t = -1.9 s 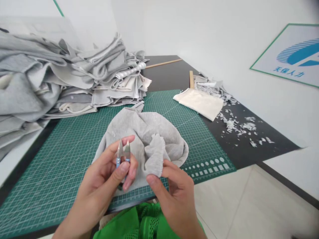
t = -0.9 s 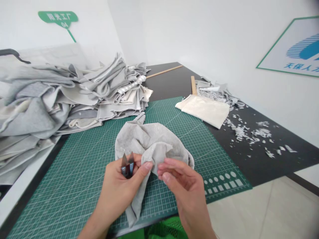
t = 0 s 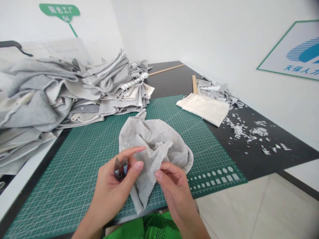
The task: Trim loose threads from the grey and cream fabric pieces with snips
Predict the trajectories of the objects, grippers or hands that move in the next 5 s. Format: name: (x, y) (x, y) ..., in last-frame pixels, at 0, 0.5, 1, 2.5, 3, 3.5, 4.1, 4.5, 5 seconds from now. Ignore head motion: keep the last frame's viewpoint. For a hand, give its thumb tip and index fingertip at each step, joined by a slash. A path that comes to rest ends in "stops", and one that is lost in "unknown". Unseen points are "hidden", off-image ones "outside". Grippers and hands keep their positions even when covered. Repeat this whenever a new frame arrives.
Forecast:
blue-handled thread snips: (120, 169) (124, 183) (156, 199) (145, 199) (148, 201) (153, 200) stops
light grey fabric piece: (152, 151) (154, 154) (159, 154) (155, 165) stops
left hand: (141, 162)/(143, 151) (128, 192)/(139, 185) (157, 195)/(177, 180) (135, 201)/(149, 196) (134, 203)/(150, 199) (135, 199)/(152, 196) (143, 200)/(158, 201) (144, 200)/(159, 202) (146, 200)/(159, 203)
right hand: (155, 171)/(156, 168) (157, 177)/(159, 175) (166, 193)/(167, 195) (167, 202)/(165, 207) (167, 202)/(165, 206) (167, 202)/(167, 204) (168, 205)/(167, 207) (168, 205)/(167, 205) (168, 205)/(168, 204)

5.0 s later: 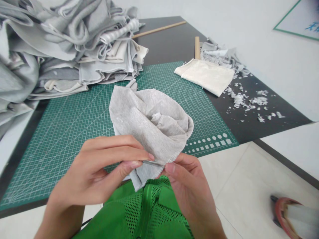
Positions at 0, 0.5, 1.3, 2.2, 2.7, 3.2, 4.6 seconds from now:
blue-handled thread snips: (148, 162) (146, 161) (125, 167) (150, 187) (121, 153) (189, 78) (128, 155)
light grey fabric piece: (150, 126) (151, 126) (151, 126) (152, 127) (155, 127) (172, 145) (154, 127)
left hand: (140, 160)/(155, 161) (139, 159)/(153, 160) (159, 168)/(151, 158) (149, 170)/(162, 168) (156, 162)/(154, 166) (213, 100)/(217, 108) (153, 170)/(153, 142)
right hand: (165, 164)/(164, 163) (165, 164)/(163, 163) (166, 162)/(164, 163) (168, 164)/(167, 169) (167, 163)/(168, 168) (178, 155)/(178, 156) (182, 131)/(182, 133)

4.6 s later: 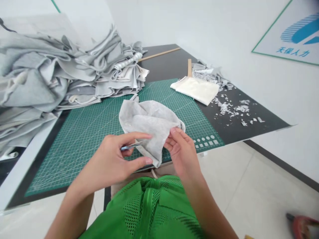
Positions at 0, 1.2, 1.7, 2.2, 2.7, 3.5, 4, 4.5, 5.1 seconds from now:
blue-handled thread snips: (131, 146) (136, 164) (115, 180) (139, 159) (135, 158) (142, 154) (138, 160) stops
left hand: (149, 157)/(150, 138) (145, 155)/(148, 152) (134, 165)/(140, 162) (150, 154)/(153, 149) (142, 162)/(148, 146) (137, 157)/(148, 151) (128, 165)/(140, 159) (129, 164)/(138, 157) (128, 163)/(139, 156)
right hand: (170, 129)/(171, 131) (157, 150)/(157, 152) (161, 148)/(158, 154) (151, 160)/(154, 148) (151, 157)/(152, 151) (147, 160)/(150, 154) stops

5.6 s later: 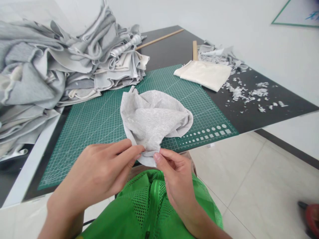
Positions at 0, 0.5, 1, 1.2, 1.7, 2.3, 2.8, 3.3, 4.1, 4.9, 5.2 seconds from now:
blue-handled thread snips: (143, 155) (144, 154) (137, 153) (103, 161) (142, 166) (148, 168) (139, 160) (118, 152) (225, 63) (157, 153) (157, 152)
light grey fabric piece: (154, 119) (154, 120) (154, 120) (154, 120) (153, 120) (153, 120) (154, 119) (154, 119) (158, 113) (159, 116) (157, 116)
left hand: (138, 159)/(143, 151) (136, 156)/(146, 150) (131, 156)/(142, 151) (130, 158)/(131, 148) (146, 160)/(155, 152) (143, 162)/(153, 156) (147, 156)/(152, 157) (143, 147)/(145, 152) (219, 76)/(213, 81) (148, 150)/(166, 143) (148, 148)/(165, 142)
right hand: (154, 155)/(155, 150) (156, 155)/(157, 150) (157, 155)/(156, 151) (156, 154)/(156, 151) (154, 156)/(152, 152) (153, 157)/(152, 152) (154, 157)/(152, 153) (154, 156)/(155, 152) (165, 143)/(162, 140) (161, 148)/(160, 141) (158, 149)/(160, 142)

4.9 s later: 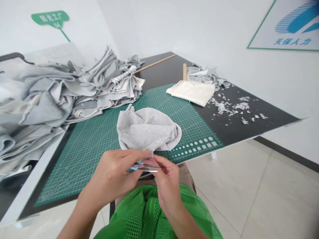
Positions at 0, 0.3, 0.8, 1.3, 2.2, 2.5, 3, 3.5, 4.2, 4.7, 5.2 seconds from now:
blue-handled thread snips: (143, 167) (144, 166) (138, 161) (141, 135) (133, 105) (135, 130) (139, 140) (128, 154) (131, 188) (135, 190) (137, 188)
light grey fabric piece: (147, 132) (146, 132) (146, 132) (155, 129) (149, 137) (147, 138) (144, 138) (144, 136) (140, 135) stops
left hand: (136, 164)/(151, 157) (136, 162)/(151, 156) (139, 159)/(147, 157) (153, 133)/(153, 138) (152, 106)/(151, 107) (145, 132)/(149, 128) (144, 141)/(152, 134) (139, 156)/(146, 151) (141, 171)/(146, 164) (133, 176)/(146, 167) (137, 174)/(144, 170)
right hand: (149, 161)/(149, 155) (147, 163)/(149, 156) (148, 160)/(148, 156) (149, 160)/(149, 157) (149, 160)/(150, 157) (142, 164)/(140, 159) (147, 165)/(145, 158) (149, 164)/(147, 165) (146, 168)/(144, 168) (145, 169)/(141, 169) (144, 169)/(143, 172)

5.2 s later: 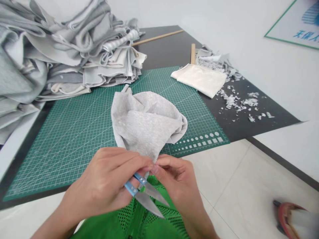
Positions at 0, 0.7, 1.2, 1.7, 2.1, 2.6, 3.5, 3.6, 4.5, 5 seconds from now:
blue-handled thread snips: (141, 190) (133, 157) (133, 150) (143, 109) (230, 63) (193, 87) (164, 174) (165, 177) (160, 180) (164, 206)
light grey fabric piece: (147, 124) (150, 124) (153, 126) (159, 134) (164, 131) (162, 133) (156, 123) (156, 123) (157, 124) (156, 126)
left hand: (140, 172)/(150, 169) (156, 160)/(153, 169) (157, 158)/(151, 163) (166, 120)/(161, 127) (221, 79)/(220, 85) (198, 103)/(199, 100) (150, 162)/(171, 156) (148, 162)/(171, 156) (159, 164)/(169, 160) (161, 173)/(167, 163)
right hand: (150, 167)/(148, 171) (154, 167)/(151, 171) (158, 169)/(154, 172) (162, 161)/(160, 161) (170, 156)/(167, 156) (170, 153)/(168, 153) (169, 155)/(168, 154) (168, 156)/(167, 155) (173, 159)/(170, 154) (172, 154)/(171, 160)

